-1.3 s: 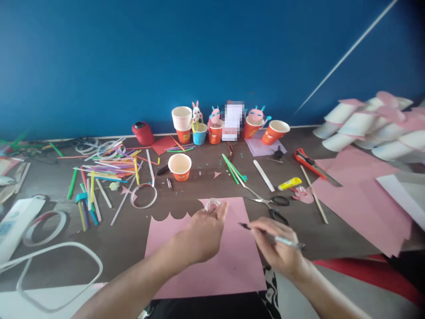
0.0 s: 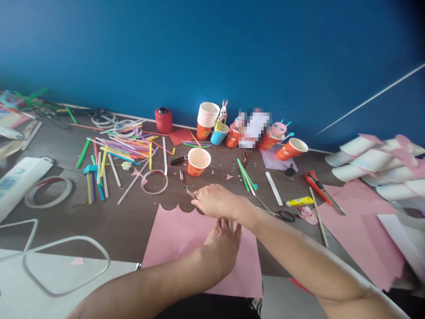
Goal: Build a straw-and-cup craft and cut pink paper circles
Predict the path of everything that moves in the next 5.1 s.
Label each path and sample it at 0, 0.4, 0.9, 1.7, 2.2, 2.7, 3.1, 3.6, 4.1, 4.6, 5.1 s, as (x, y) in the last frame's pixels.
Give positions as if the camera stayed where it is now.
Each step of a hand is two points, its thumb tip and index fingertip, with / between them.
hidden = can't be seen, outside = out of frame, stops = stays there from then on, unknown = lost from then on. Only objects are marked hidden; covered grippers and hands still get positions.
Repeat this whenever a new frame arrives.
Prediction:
pink paper sheet with scalloped edge: (201, 246) (201, 246) (201, 246) (201, 246) (201, 246) (201, 246) (201, 246) (201, 246) (211, 243) (221, 241) (290, 188)
black and clear pen: (191, 194) (229, 180) (269, 201) (267, 205) (254, 210) (307, 206) (287, 190) (269, 175) (269, 175) (269, 175) hidden
small clear tape roll: hidden (220, 208) (224, 206) (224, 206) (224, 206) (224, 206) (225, 206) (174, 183) stops
black-handled scissors: (276, 213) (276, 213) (276, 213) (276, 213) (276, 213) (276, 213) (276, 213) (276, 213) (276, 213) (278, 214) (269, 220)
small pen cap: (181, 175) (181, 175) (192, 183) (214, 198) (229, 210) hidden hidden hidden hidden hidden hidden
left hand: (228, 246)/(238, 223) (231, 241)/(239, 217) (193, 185)/(198, 181) (216, 204)/(219, 200) (228, 215)/(229, 211) (227, 216)/(230, 191) (235, 221)/(241, 198) (181, 189)/(187, 173) (232, 218)/(238, 198) (248, 216)/(240, 213) (241, 157)/(235, 155)
right hand: (194, 200)/(198, 200) (221, 182)/(220, 191) (255, 196)/(249, 190) (267, 200)/(255, 203) (265, 204)/(250, 197) (292, 197)/(278, 192) (270, 192)/(268, 172) (256, 226)/(255, 210) (287, 268)/(283, 247) (296, 228)/(293, 213) (307, 262)/(299, 258)

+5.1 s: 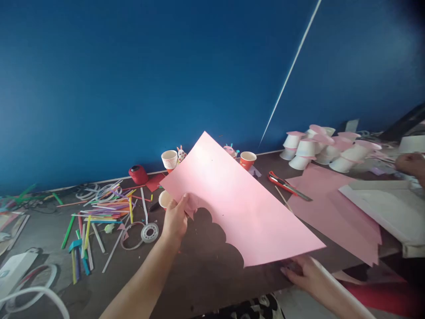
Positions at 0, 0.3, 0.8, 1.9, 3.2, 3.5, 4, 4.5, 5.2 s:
pink paper sheet with scalloped edge: (236, 202) (221, 189) (219, 205) (223, 207) (221, 208) (220, 210) (219, 212) stops
black-handled scissors: (245, 234) (240, 241) (228, 254) (222, 238) (224, 242) (223, 241) (223, 241) (226, 241) (227, 242)
left hand: (189, 193)/(188, 191) (192, 202)/(187, 197) (205, 215)/(201, 212) (210, 221)/(208, 217) (210, 224)/(208, 220) (210, 226)/(207, 219) (209, 227)/(207, 223) (209, 229)/(206, 225) (207, 229)/(204, 222)
right hand: (282, 265)/(278, 263) (261, 305)/(253, 299) (232, 255)/(226, 267) (221, 238)/(220, 248) (222, 243)/(225, 254) (223, 244)/(225, 254) (226, 243)/(228, 254) (228, 245)/(231, 254) (229, 245)/(235, 255)

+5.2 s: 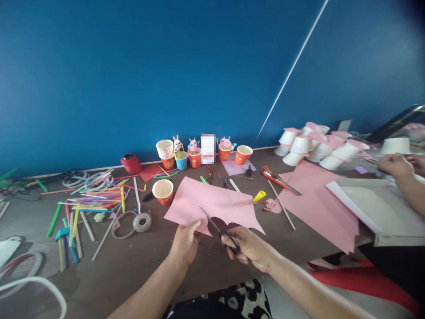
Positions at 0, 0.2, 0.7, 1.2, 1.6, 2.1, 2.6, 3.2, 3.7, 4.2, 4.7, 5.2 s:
pink paper sheet with scalloped edge: (214, 204) (213, 204) (209, 201) (200, 192) (201, 187) (200, 186) (202, 184) (205, 184) (208, 186) (212, 186) stops
black-handled scissors: (220, 232) (220, 232) (216, 228) (211, 230) (212, 226) (211, 226) (214, 225) (215, 225) (216, 226) (218, 227) stops
left hand: (201, 219)/(199, 212) (198, 214)/(196, 208) (196, 202)/(194, 195) (190, 192)/(192, 181) (188, 193)/(192, 188) (191, 197)/(194, 194) (192, 198)/(195, 193) (190, 199)/(193, 191) (190, 198)/(194, 187) (191, 199)/(198, 192) (189, 201)/(197, 202) (187, 203)/(196, 207)
right hand: (222, 235)/(227, 244) (221, 236)/(227, 245) (217, 233)/(218, 239) (216, 237)/(211, 247) (220, 230)/(215, 241) (217, 230)/(212, 238) (220, 228)/(215, 236) (220, 231)/(218, 240) stops

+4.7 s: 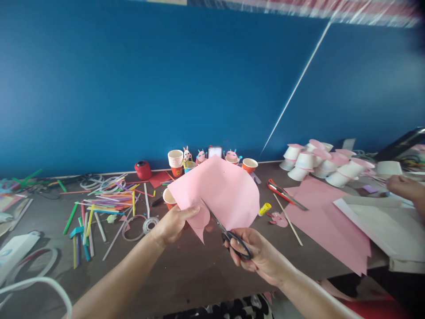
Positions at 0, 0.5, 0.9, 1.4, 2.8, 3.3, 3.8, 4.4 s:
pink paper sheet with scalloped edge: (220, 191) (221, 191) (222, 192) (221, 190) (218, 191) (211, 201) (208, 201) (205, 210)
black-handled scissors: (226, 233) (227, 235) (228, 236) (227, 235) (221, 222) (201, 224) (205, 223) (209, 226)
left hand: (200, 206)/(208, 208) (199, 207)/(206, 212) (198, 208)/(206, 213) (197, 209)/(205, 214) (197, 205)/(199, 195) (195, 199)/(195, 203) (185, 182)/(186, 185) unknown
right hand: (229, 238)/(227, 245) (228, 239)/(229, 247) (228, 241)/(230, 247) (228, 241)/(230, 247) (224, 230)/(221, 232) (201, 229)/(199, 236) (212, 227)/(202, 238) (213, 228)/(209, 239)

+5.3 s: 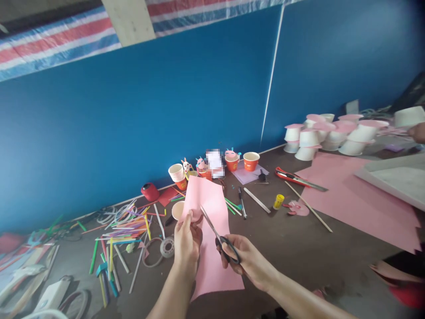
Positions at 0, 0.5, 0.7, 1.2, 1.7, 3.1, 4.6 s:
pink paper sheet with scalloped edge: (212, 236) (219, 248) (220, 248) (222, 248) hidden (229, 256) (221, 265)
black-handled scissors: (218, 237) (219, 234) (220, 235) (221, 234) (223, 236) (227, 238) (233, 239)
left hand: (193, 211)/(190, 215) (199, 217)/(199, 218) stops
right hand: (222, 242)/(220, 251) (222, 238)/(221, 246) (221, 238)/(223, 246) (223, 239)/(225, 246) (225, 240)/(229, 248) (228, 245)/(234, 249) (234, 246)/(241, 251)

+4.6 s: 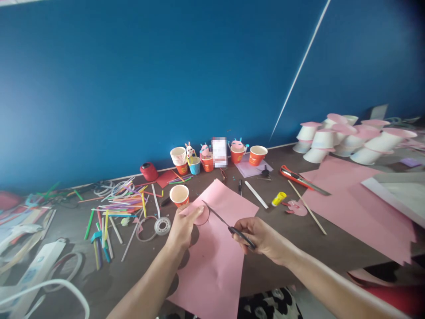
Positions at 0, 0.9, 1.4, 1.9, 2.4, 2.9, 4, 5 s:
pink paper sheet with scalloped edge: (214, 250) (214, 252) (214, 254) (212, 256) (212, 256) (211, 257) (211, 255) (208, 257)
black-handled scissors: (230, 228) (234, 227) (235, 225) (236, 226) (237, 225) (238, 226) (235, 222) (239, 224)
left hand: (203, 207)/(205, 204) (204, 209)/(207, 209) (206, 210)/(207, 209) (208, 210)/(208, 213) (210, 211)/(210, 213) (211, 216)/(210, 215) (209, 207)/(214, 215) (209, 215)/(212, 223)
right hand: (231, 234)/(237, 239) (237, 233)/(244, 237) (237, 231)/(245, 235) (239, 231)/(244, 235) (239, 230)/(246, 234) (240, 232)/(245, 235) (237, 228)/(242, 233) (245, 234)/(248, 234)

